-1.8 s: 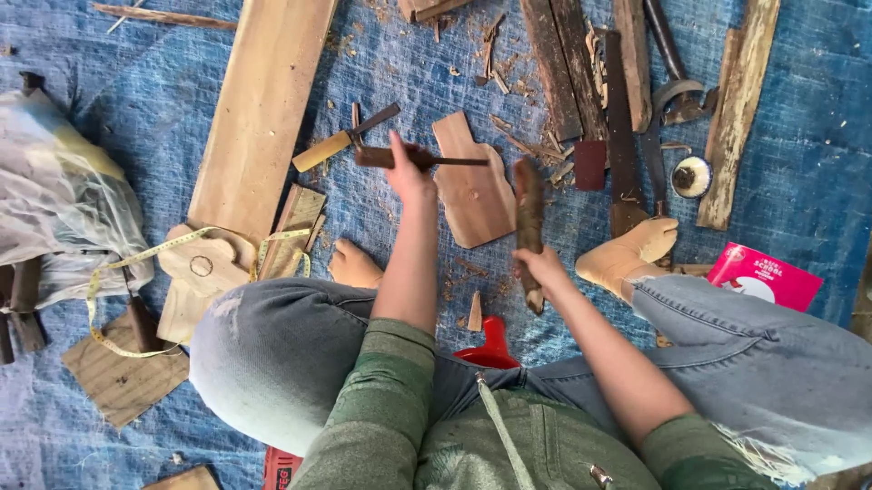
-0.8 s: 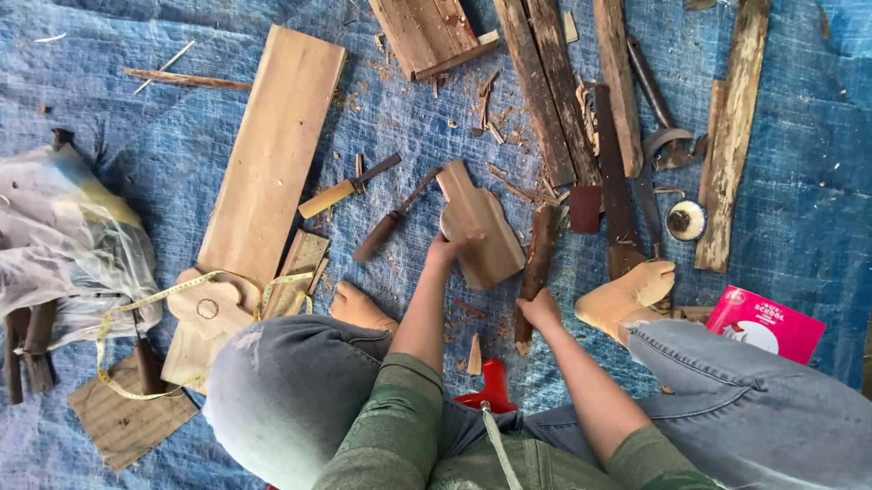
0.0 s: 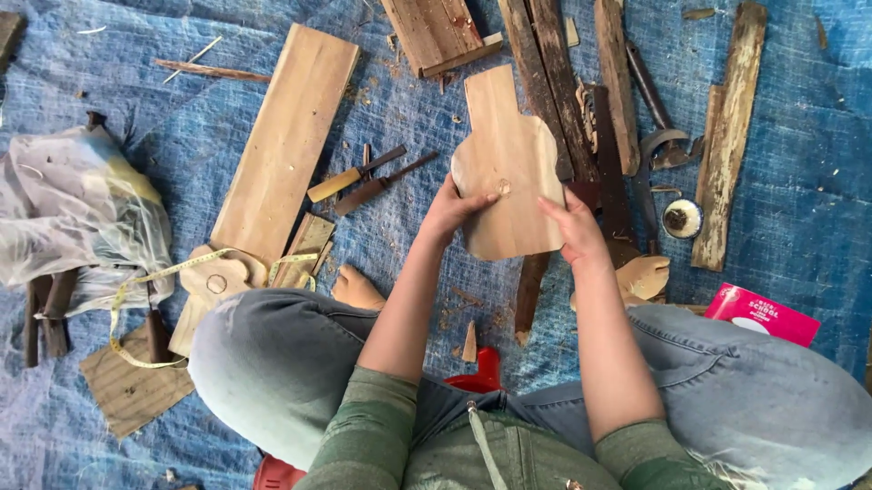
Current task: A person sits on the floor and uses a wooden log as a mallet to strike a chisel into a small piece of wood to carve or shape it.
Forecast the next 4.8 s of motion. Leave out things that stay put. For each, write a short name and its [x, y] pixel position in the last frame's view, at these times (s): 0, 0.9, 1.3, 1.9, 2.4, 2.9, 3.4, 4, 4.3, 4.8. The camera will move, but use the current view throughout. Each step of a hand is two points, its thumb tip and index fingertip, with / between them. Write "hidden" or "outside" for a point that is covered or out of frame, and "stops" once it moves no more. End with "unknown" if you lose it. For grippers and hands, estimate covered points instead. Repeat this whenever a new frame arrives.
bottle-shaped wooden board: [507, 170] [544, 145] [581, 129] [511, 143] [505, 151] [485, 202] [457, 220] [451, 211] [444, 205] [444, 205]
wooden log mallet: [531, 279] [531, 279] [531, 279] [531, 279] [531, 279] [531, 279] [531, 279] [531, 279] [500, 236] [508, 234]
left hand: [499, 196]/[473, 174] [486, 181]/[452, 161] [544, 197]/[528, 153] [515, 196]/[503, 159] [520, 206]/[507, 169] [485, 208]/[439, 182] [423, 211]/[422, 214] [429, 215]/[395, 230] [358, 185]/[352, 238] [351, 196]/[347, 225]
right hand: [536, 201]/[543, 181] [556, 187]/[564, 176] [576, 186]/[586, 174] [518, 196]/[529, 180] [514, 197]/[523, 181] [507, 220]/[521, 207] [520, 231]/[538, 219] [502, 253]/[523, 239] [516, 256]/[541, 235] [517, 278]/[548, 264]

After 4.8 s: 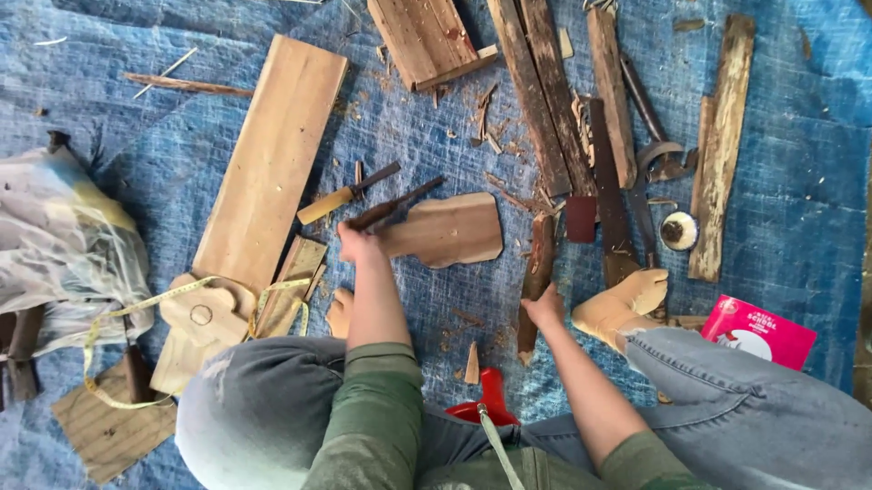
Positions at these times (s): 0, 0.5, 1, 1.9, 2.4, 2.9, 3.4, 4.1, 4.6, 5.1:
wooden log mallet: [537, 283] [562, 306] [575, 320] [562, 335] [555, 303] [570, 311] hidden [534, 217] [535, 419] [533, 354]
dark-handled chisel: [391, 206] [408, 196] [428, 218] [436, 230] [433, 219] [446, 207] [458, 200] [463, 202] [437, 210] [427, 211]
left hand: [345, 219]/[340, 248] [383, 153]/[376, 157] [412, 180]/[404, 184] [438, 196]/[427, 199] [431, 188]/[424, 195] [464, 184]/[452, 190] [483, 198]/[467, 200] [493, 195]/[472, 202] [459, 191]/[445, 196] [446, 181]/[436, 198]
right hand: [521, 299]/[552, 283] [515, 296]/[542, 286] [520, 294]/[550, 280] [516, 300]/[545, 288] [519, 299]/[544, 293] [505, 276]/[528, 273] [516, 273]/[535, 240] [531, 237]/[567, 193] [552, 265]/[570, 254] [552, 282]/[562, 276]

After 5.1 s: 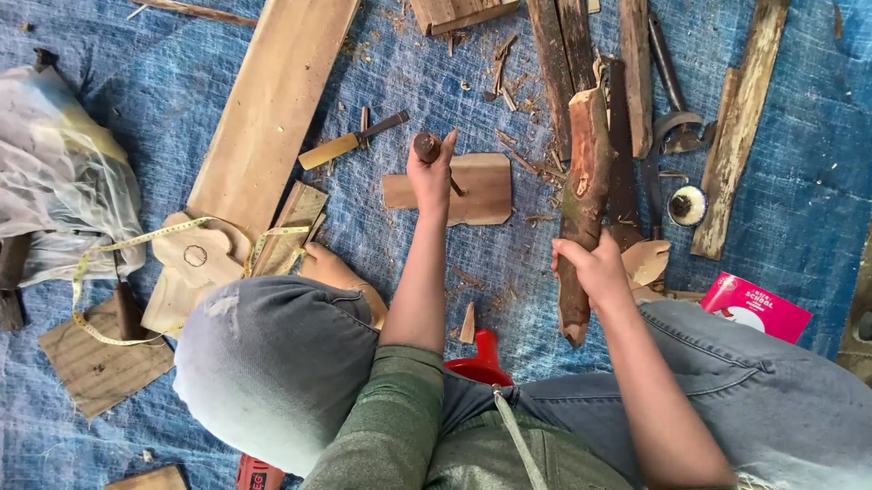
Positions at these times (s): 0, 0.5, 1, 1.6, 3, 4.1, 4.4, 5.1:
wooden log mallet: [583, 214] [576, 214] [565, 218] [562, 205] [528, 91] [534, 95] [572, 149] [527, 262]
dark-handled chisel: [435, 158] [436, 153] [449, 153] [454, 142] [476, 154] [479, 153] [448, 153] [434, 157]
left hand: [455, 132]/[443, 150] [452, 129]/[444, 146] [481, 139]/[464, 153] [475, 136]/[464, 143] [493, 158]/[482, 149] [493, 161]/[484, 165] [462, 149]/[456, 153] [451, 138]/[445, 152]
right hand: [555, 242]/[565, 237] [548, 241]/[559, 238] [541, 244]/[551, 240] [544, 230]/[554, 231] [534, 183]/[581, 157] [510, 189]/[540, 159] [543, 199]/[562, 194] [508, 281]/[534, 277]

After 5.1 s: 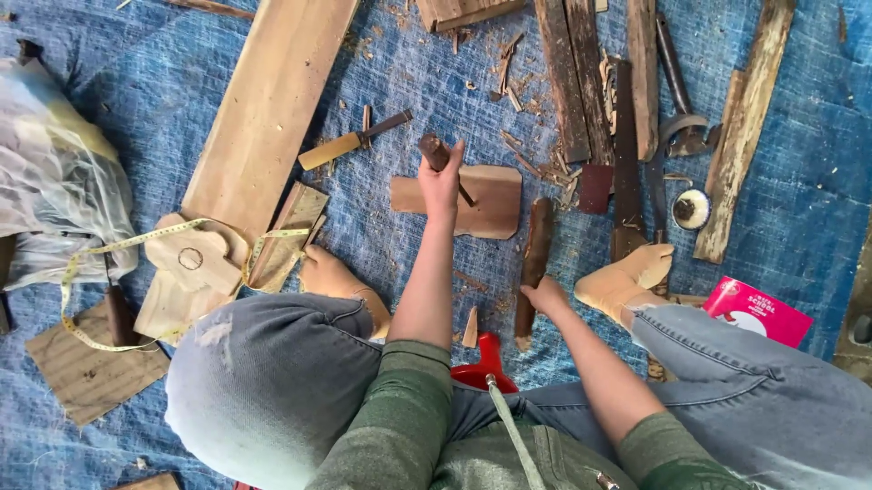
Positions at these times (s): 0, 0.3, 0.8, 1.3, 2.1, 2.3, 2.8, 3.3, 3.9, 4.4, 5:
bottle-shaped wooden board: [465, 200] [465, 200] [465, 200] [465, 200] [465, 200] [465, 200] [465, 200] [462, 192] [445, 175] [469, 122] [467, 123]
wooden log mallet: [534, 269] [532, 276] [528, 278] [530, 278] [537, 277] [538, 273] [564, 276] [559, 236] stops
dark-handled chisel: [443, 163] [407, 192] [422, 201] [428, 174] [398, 202] [409, 190] [553, 65] [355, 171] [361, 189] [368, 181] [368, 181]
left hand: [461, 144]/[455, 158] [405, 163]/[376, 186] [415, 181]/[396, 185] [434, 151]/[424, 153] [376, 178]/[365, 187] [397, 157]/[381, 161] [508, 104]/[521, 58] [380, 146]/[360, 147] [384, 185]/[367, 176] [378, 194]/[363, 173] [383, 194]/[366, 173]
right hand: [515, 289]/[540, 284] [517, 286]/[538, 279] [514, 288]/[535, 279] [511, 289]/[535, 276] [522, 268]/[546, 264] [526, 259]/[551, 253] [552, 240]/[581, 231] [493, 214]/[511, 215] [479, 200]/[488, 211] [505, 159]/[527, 134] [459, 174]/[457, 175]

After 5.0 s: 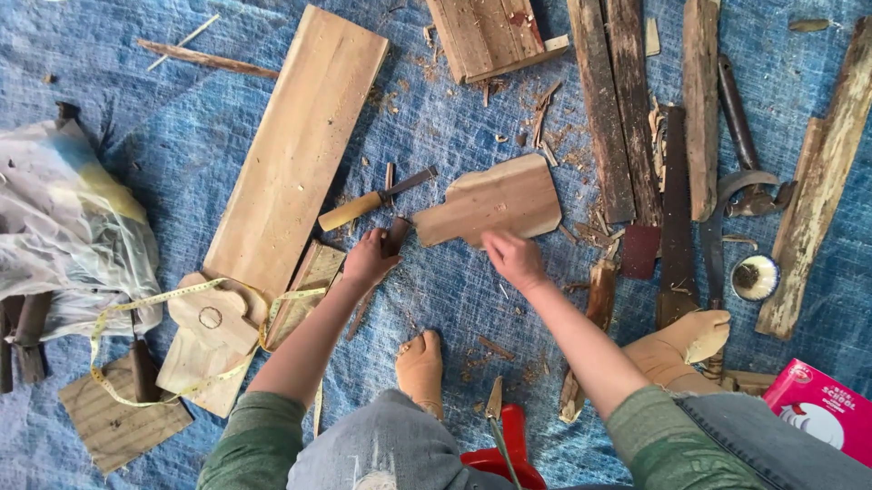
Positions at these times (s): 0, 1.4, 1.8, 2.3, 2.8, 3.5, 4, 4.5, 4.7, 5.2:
wooden log mallet: [590, 333] [593, 348] stops
dark-handled chisel: [386, 255] [393, 276] stops
yellow-handled chisel: [376, 199] [454, 213] [468, 217] [469, 223] [463, 197] [486, 188] [500, 212] [518, 277] [491, 256] [475, 223]
left hand: [402, 262]/[386, 237] [436, 231]/[432, 206] [455, 239]/[456, 222] [457, 246]/[459, 226] [477, 197]/[460, 186] [532, 196]/[511, 186] [536, 222]/[523, 218] [552, 311]/[543, 295] [525, 262]/[523, 248] [517, 222]/[495, 220]
right hand: [484, 244]/[481, 243] [580, 313]/[611, 305] [583, 313]/[614, 305] [582, 314]/[615, 305] [573, 326]/[622, 314] stops

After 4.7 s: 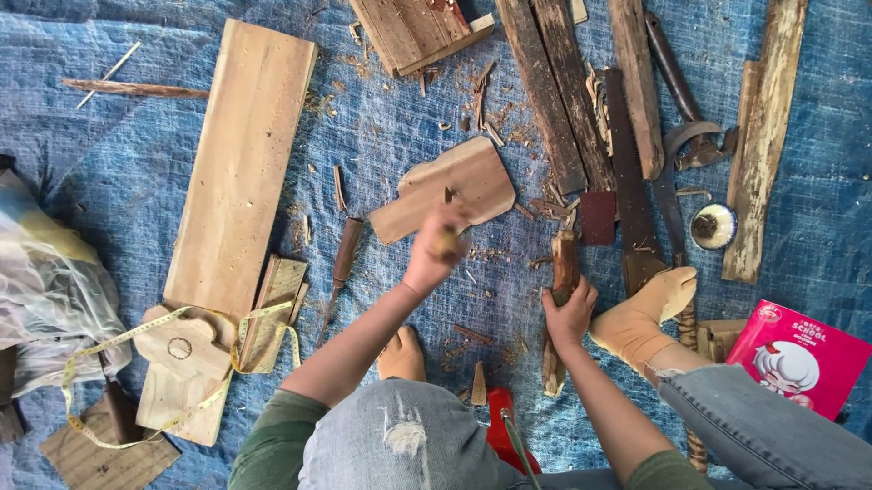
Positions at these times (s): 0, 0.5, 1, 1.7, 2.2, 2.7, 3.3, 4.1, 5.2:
wooden log mallet: [560, 310] [561, 309] [562, 309] [562, 311] [562, 311] [562, 294] [479, 264] [563, 169] [469, 204]
yellow-handled chisel: [444, 235] [423, 205] [445, 236] [453, 251] [453, 248] [443, 230] [441, 225] [429, 190] hidden
left hand: [473, 234]/[467, 221] [458, 197]/[438, 198] [472, 245]/[458, 244] [469, 290]/[469, 266] [475, 260]/[466, 259] [467, 241]/[456, 239] [459, 240]/[454, 229] [457, 199]/[443, 182] [473, 203]/[470, 194]
right hand: [544, 293]/[579, 275] [545, 291]/[581, 275] [546, 291]/[581, 275] [539, 307]/[581, 294] [539, 307]/[581, 292] [538, 303]/[569, 281] [496, 299]/[513, 248] [535, 275]/[538, 267] [560, 272]/[569, 209]

